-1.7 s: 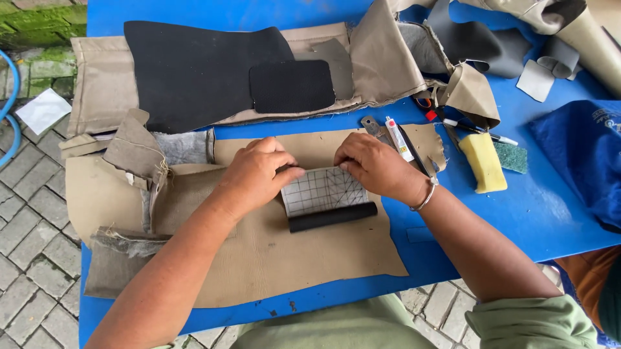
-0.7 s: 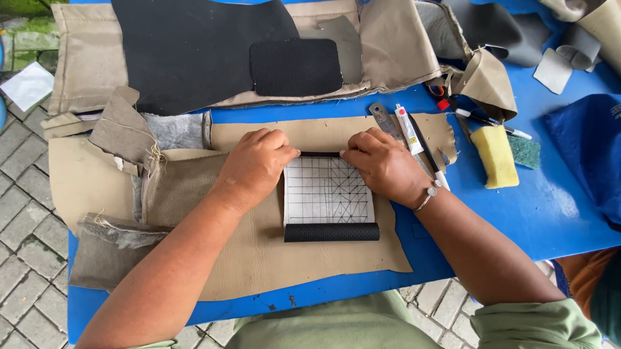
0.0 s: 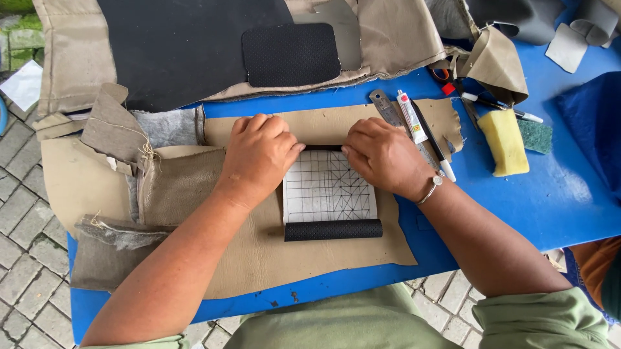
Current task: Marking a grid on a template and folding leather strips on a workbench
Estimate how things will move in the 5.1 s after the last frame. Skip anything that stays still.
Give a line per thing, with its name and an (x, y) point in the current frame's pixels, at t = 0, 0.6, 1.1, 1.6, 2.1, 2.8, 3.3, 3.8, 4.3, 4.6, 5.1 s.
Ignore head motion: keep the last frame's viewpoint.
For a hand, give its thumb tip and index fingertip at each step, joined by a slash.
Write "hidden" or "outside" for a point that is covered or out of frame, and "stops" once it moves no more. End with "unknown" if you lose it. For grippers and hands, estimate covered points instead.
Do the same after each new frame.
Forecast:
left hand: (299, 145)/(289, 145) (298, 149)/(294, 150) (294, 149)/(292, 159) (299, 156)/(293, 161) (298, 155)/(297, 147) (290, 151)/(287, 161) (292, 155)/(291, 153) (292, 154)/(293, 144) (290, 146)/(286, 149) (290, 155)/(285, 162) (291, 157)/(289, 155)
right hand: (347, 149)/(346, 146) (344, 151)/(345, 144) (349, 151)/(348, 158) (354, 152)/(350, 152) (348, 152)/(349, 146) (349, 150)/(347, 156) (352, 150)/(348, 145) (349, 151)/(350, 149) (348, 143)/(350, 144) (350, 155)/(350, 159) (348, 153)/(348, 152)

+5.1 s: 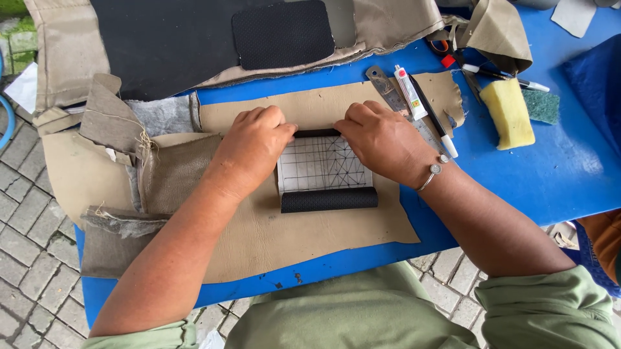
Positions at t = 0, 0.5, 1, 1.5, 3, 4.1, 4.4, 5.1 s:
left hand: (288, 139)/(285, 137) (288, 138)/(284, 141) (288, 144)/(283, 148) (288, 145)/(287, 145) (284, 148)/(288, 145) (288, 151)/(288, 150) (296, 156)/(294, 153) (287, 144)/(281, 149)
right hand: (343, 131)/(343, 130) (345, 133)/(344, 133) (344, 134)/(348, 138) (342, 133)/(343, 131) (342, 138)/(344, 136) (343, 145)/(345, 135) (353, 152)/(346, 146) (340, 133)/(343, 133)

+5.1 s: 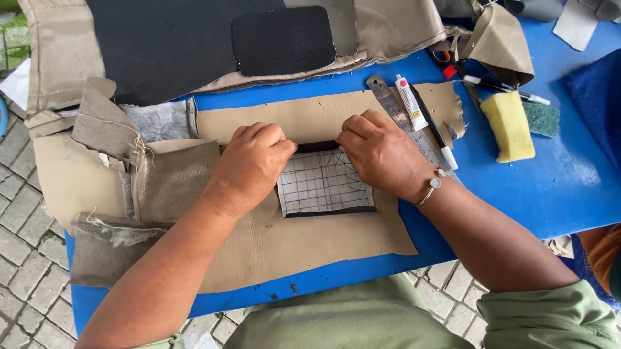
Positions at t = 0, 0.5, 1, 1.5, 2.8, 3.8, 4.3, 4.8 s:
left hand: (286, 153)/(280, 157) (287, 161)/(286, 156) (289, 160)/(287, 159) (289, 151)/(284, 153) (286, 155)/(281, 158) (290, 163)/(285, 158) (287, 162)/(288, 160) (291, 168)/(287, 169)
right hand: (340, 144)/(343, 143) (343, 151)/(346, 156) (345, 146)/(337, 144) (337, 141)/(342, 141) (341, 152)/(345, 145) (338, 152)/(342, 142) (337, 150)/(343, 146) (336, 156)/(339, 151)

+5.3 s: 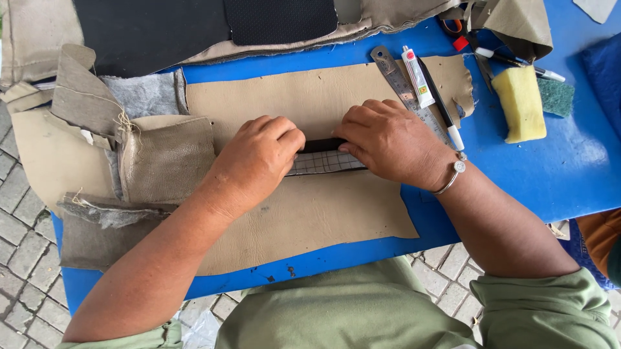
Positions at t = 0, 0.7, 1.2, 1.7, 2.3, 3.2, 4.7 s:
black leather strip with white grid-marked backing: (322, 156) (320, 153) (327, 159) (326, 165) (332, 124) (302, 104) (295, 84)
left hand: (290, 153)/(293, 147) (293, 154)/(295, 139) (311, 169)/(301, 161) (309, 176)/(307, 161) (318, 146)/(310, 131) (269, 168)/(252, 129) (296, 165)/(294, 168)
right hand: (336, 145)/(343, 137) (337, 148)/(342, 138) (339, 161)/(338, 143) (338, 173)/(331, 146) (337, 135)/(344, 91) (330, 167)/(320, 133) (345, 151)/(337, 140)

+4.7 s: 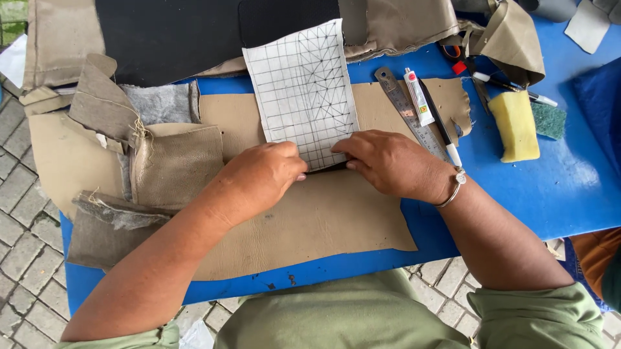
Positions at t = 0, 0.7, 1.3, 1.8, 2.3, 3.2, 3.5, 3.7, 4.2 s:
left hand: (299, 175)/(297, 178) (298, 182)/(288, 183) (294, 172)/(293, 174) (293, 169)/(291, 166) (288, 170)/(286, 172) (291, 168)/(287, 166) stops
right hand: (347, 163)/(340, 152) (342, 176)/(345, 167) (343, 160)/(346, 158) (343, 161)/(344, 163) (338, 165)/(345, 164) (340, 160)/(345, 160) (340, 161)/(345, 159) (341, 159)/(344, 156) (339, 165)/(344, 160)

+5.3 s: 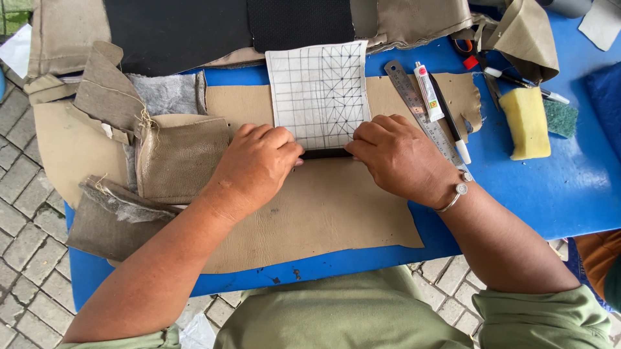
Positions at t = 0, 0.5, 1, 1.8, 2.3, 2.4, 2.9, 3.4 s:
left hand: (296, 162)/(290, 158) (296, 150)/(298, 137) (295, 161)/(295, 146) (298, 156)/(299, 150) (298, 152)/(298, 140) (298, 148)/(300, 145) (323, 172)/(322, 141) (322, 172)/(319, 129)
right hand: (351, 153)/(357, 151) (353, 142)/(357, 143) (348, 145)/(349, 138) (356, 147)/(353, 147) (357, 142)/(354, 144) (356, 140)/(353, 142) (344, 166)/(333, 142) (334, 170)/(328, 128)

